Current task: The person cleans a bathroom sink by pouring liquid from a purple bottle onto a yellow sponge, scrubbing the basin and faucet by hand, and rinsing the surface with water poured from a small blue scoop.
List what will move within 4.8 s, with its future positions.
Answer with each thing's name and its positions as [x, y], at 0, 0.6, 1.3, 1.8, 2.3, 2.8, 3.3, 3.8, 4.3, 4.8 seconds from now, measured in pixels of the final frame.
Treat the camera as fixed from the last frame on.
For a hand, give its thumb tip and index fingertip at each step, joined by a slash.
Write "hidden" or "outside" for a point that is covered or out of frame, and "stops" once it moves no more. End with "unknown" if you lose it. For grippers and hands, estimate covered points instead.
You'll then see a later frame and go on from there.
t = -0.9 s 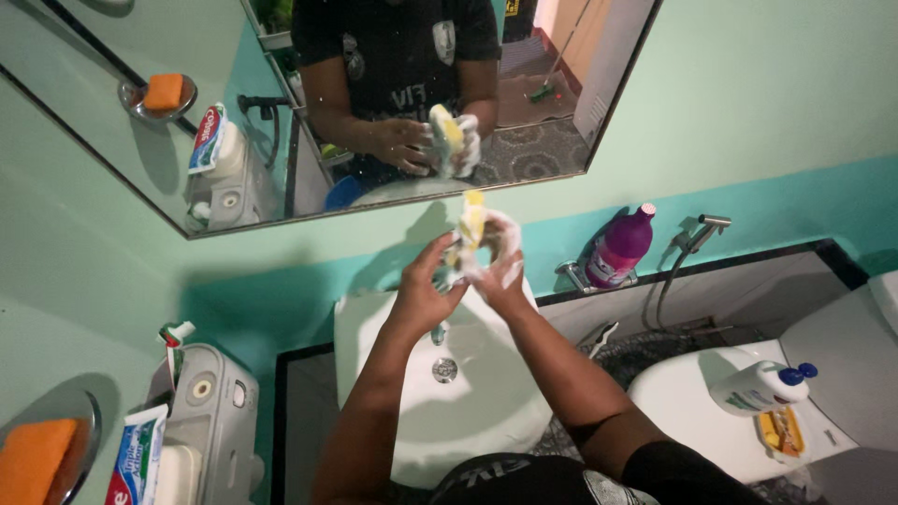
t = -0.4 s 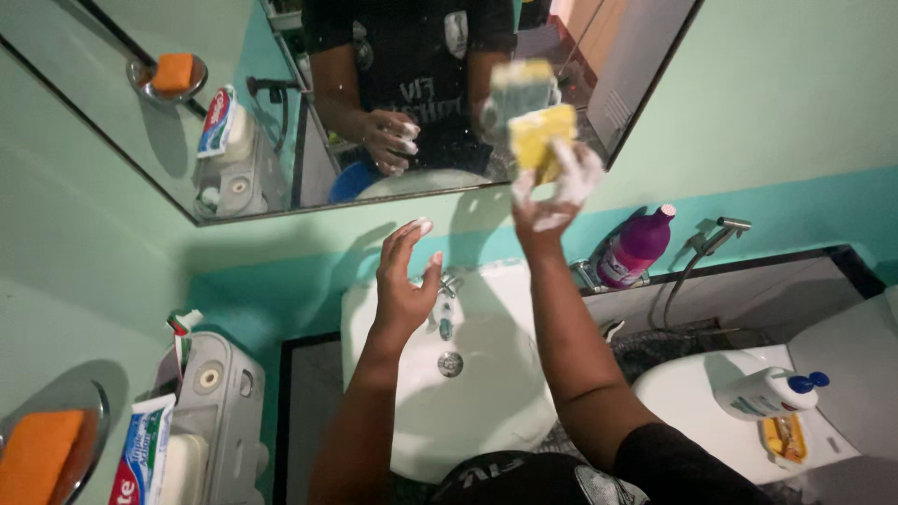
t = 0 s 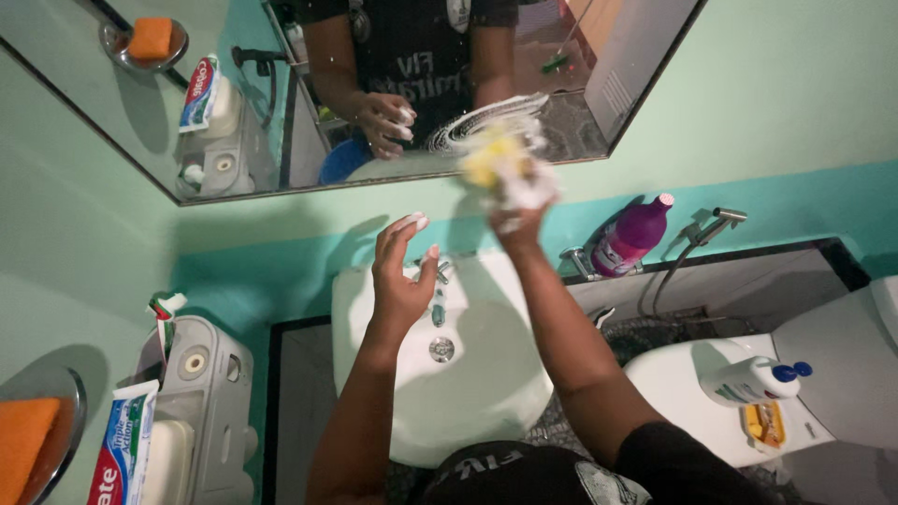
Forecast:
yellow soapy sponge: [495, 157] [460, 243] [463, 289] [461, 287] [469, 287] [493, 293] [515, 291] [525, 301] [529, 350] [510, 388]
left hand: [432, 249]/[423, 223] [460, 258]/[445, 228] [500, 317]/[492, 293] [492, 311]/[484, 290] [503, 311]/[496, 291] [514, 319]/[505, 301] [523, 338]/[514, 319] [513, 367]/[502, 349] [466, 402]/[456, 386] [441, 427]/[432, 410]
right hand: [496, 189]/[509, 162] [468, 263]/[478, 235] [480, 312]/[479, 302] [479, 323]/[476, 314] [482, 324]/[481, 309] [507, 328]/[504, 303] [527, 326]/[525, 309] [542, 343]/[538, 323] [541, 398]/[539, 369] [503, 426]/[500, 404]

